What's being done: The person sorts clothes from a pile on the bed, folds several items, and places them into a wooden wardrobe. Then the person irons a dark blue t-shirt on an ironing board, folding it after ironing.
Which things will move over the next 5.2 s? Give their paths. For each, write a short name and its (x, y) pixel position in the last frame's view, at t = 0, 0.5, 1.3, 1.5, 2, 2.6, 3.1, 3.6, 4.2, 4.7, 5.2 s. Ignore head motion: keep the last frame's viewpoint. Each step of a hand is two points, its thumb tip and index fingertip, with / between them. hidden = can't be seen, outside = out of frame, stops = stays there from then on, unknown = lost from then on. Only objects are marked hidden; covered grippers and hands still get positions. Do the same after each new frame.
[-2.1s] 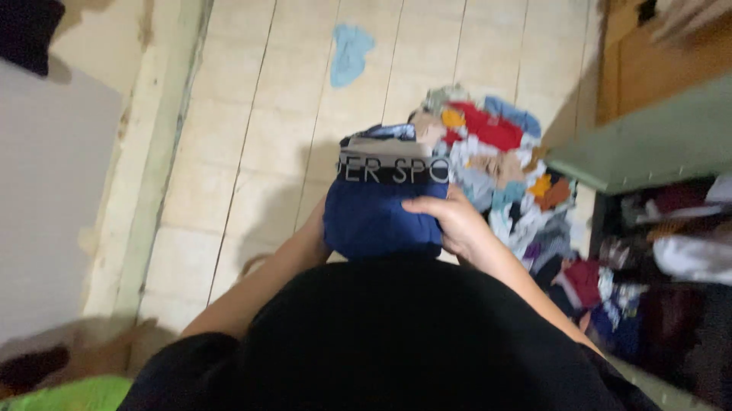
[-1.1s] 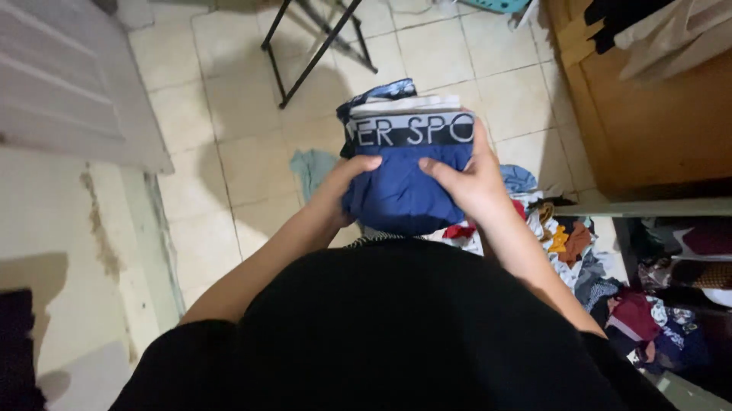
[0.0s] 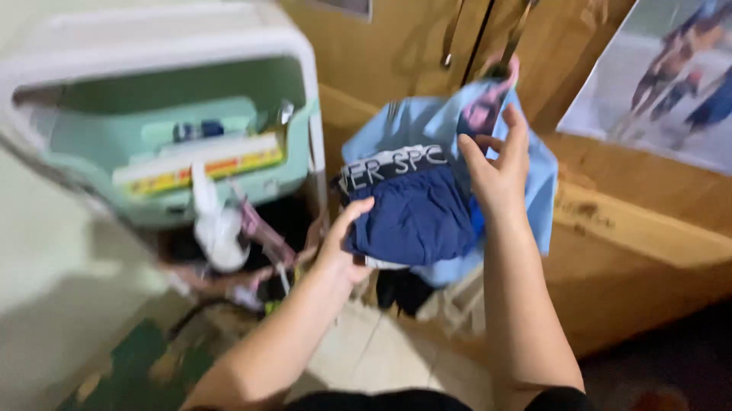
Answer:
stack of folded underwear, navy on top: (407, 208) (401, 183) (422, 273) (468, 331) (527, 396) (497, 298) (505, 248) (528, 229) (493, 231) (488, 221) (487, 229)
folded dark floral garment: hidden hidden hidden hidden hidden hidden hidden hidden hidden (500, 150) (492, 165)
wooden wardrobe door: (612, 194) (615, 178) outside outside outside (714, 230) stops
left hand: (379, 203)/(392, 213) (362, 150)/(374, 163) (381, 229)/(405, 238) (437, 283)/(463, 295) (514, 388)/(553, 400) (495, 247)/(502, 262) (513, 186)/(521, 199) (538, 176)/(542, 187) (523, 168)/(504, 193) (493, 178)/(486, 192) (489, 190)/(487, 194)
right hand: (460, 145)/(502, 114) (489, 76)/(521, 59) (679, 253)/outside outside outside (543, 307)/(536, 297) (553, 227)/(548, 229) (588, 189)/(577, 196) (554, 182)/(538, 193) (531, 183)/(536, 166) (528, 188)/(539, 180)

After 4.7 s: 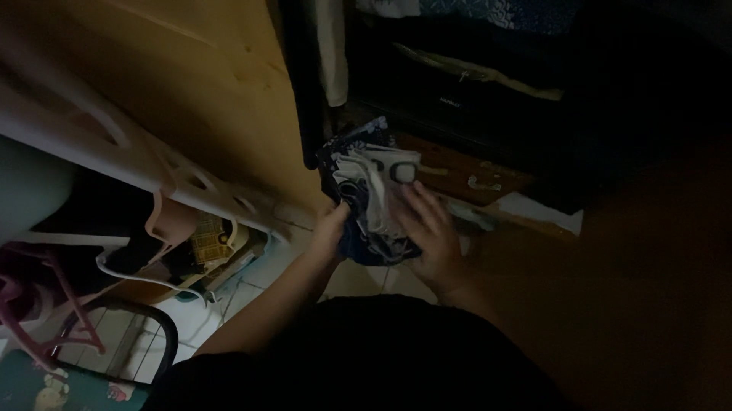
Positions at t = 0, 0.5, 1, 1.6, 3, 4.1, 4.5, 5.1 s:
stack of folded underwear, navy on top: (377, 211) (379, 218) (487, 138) (518, 110) stops
folded dark floral garment: (349, 146) (353, 153) (394, 204) (396, 172) (393, 123) hidden hidden hidden
left hand: (351, 189)/(357, 191) (351, 208)/(358, 197) (376, 183)/(370, 183) (361, 143)/(368, 159) (368, 137)/(369, 135) (331, 322)/(338, 274) outside outside
right hand: (390, 238)/(397, 198) (394, 226)/(415, 197) (499, 141)/(525, 136) (447, 144)/(464, 128) (412, 140)/(448, 97) (344, 308)/(342, 273) outside outside

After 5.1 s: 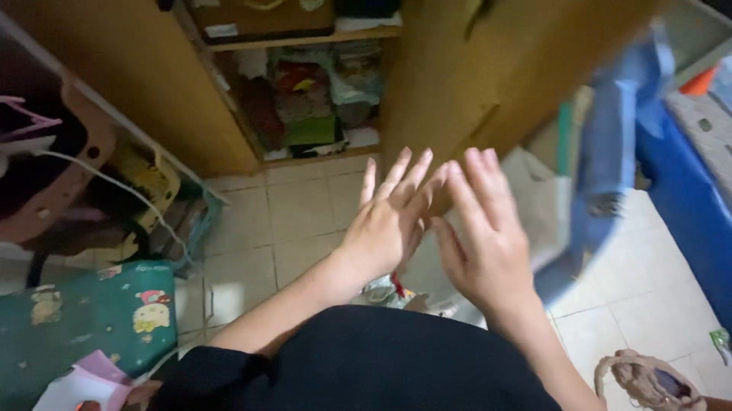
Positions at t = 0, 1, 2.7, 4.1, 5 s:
wooden wardrobe door: (515, 80) outside (127, 269) stops
left hand: (419, 219)/(438, 177) (356, 247)/(357, 168) outside (143, 96)/(92, 20) (220, 352)/(176, 348)
right hand: (435, 219)/(448, 168) (353, 206)/(367, 135) unknown

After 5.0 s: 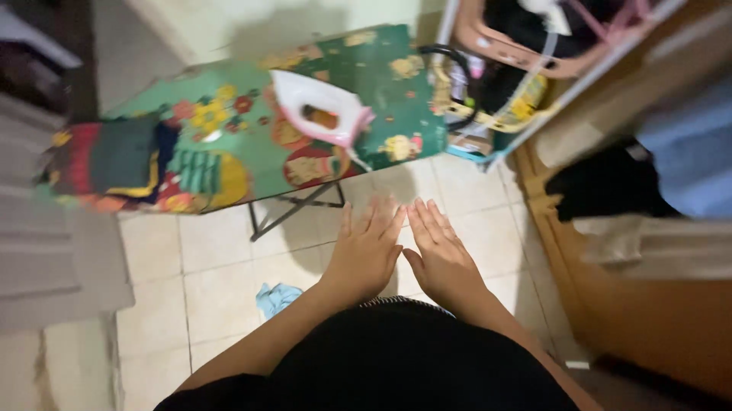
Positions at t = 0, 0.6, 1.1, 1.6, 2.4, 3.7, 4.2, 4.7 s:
white and pink iron: (320, 111) (320, 111) (327, 101) (390, 82) (403, 86) stops
dark blue printed t-shirt: (167, 154) (167, 154) (167, 154) (167, 154) (90, 121) outside (194, 89) (285, 114)
folded green shirt with red lettering: (112, 156) (112, 156) (112, 156) (112, 156) (108, 160) (68, 117) (113, 133) (113, 133)
left hand: (400, 247)/(404, 208) (229, 158)/(224, 129) (271, 131)/(278, 105) (279, 124)/(280, 98) (27, 161)/outside outside (42, 69)/(47, 59) (229, 117)/(224, 91)
right hand: (405, 251)/(409, 207) (245, 165)/(234, 135) (313, 128)/(313, 110) (361, 105)/(368, 87) (76, 123)/(73, 103) outside (175, 79)/(200, 57) (250, 117)/(252, 83)

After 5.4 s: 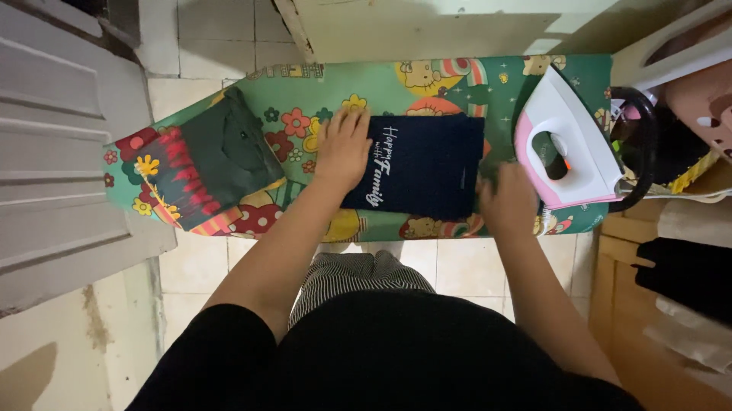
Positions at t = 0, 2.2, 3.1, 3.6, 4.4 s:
white and pink iron: (565, 144) (565, 144) (576, 139) (594, 146) (610, 126)
dark blue printed t-shirt: (414, 166) (318, 178) (395, 163) (413, 156) (416, 178)
right hand: (481, 182)/(493, 171) (314, 373)/(310, 325) (551, 171)/(552, 161) (508, 195)/(533, 190) (586, 150)/(604, 137)

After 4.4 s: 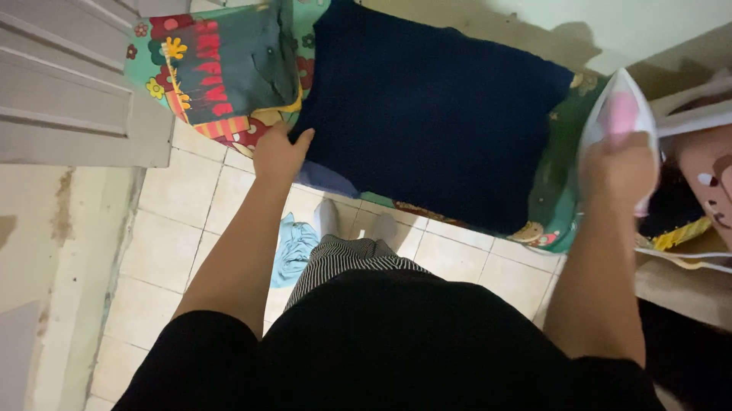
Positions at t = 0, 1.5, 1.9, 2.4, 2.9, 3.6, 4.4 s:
white and pink iron: (620, 137) (379, 54) (367, 61) (516, 101) (540, 156) (366, 113) (582, 167)
dark blue printed t-shirt: (429, 120) (401, 81) (391, 80) (391, 80) (421, 99) (427, 94) (410, 103)
folded green shirt with red lettering: (234, 64) (218, 47) (217, 43) (212, 39) (216, 46) stops
left hand: (310, 128)/(291, 131) (275, 97)/(269, 98) (254, 70)/(239, 82) (242, 91)/(220, 91) (301, 101)/(288, 109) (280, 103)/(276, 110) (293, 134)/(275, 128)
right hand: (591, 153)/(611, 145) (351, 40)/(389, 44) (342, 52)/(384, 53) (509, 76)/(532, 99) (538, 148)/(559, 162) (351, 111)/(376, 102) (585, 143)/(623, 155)

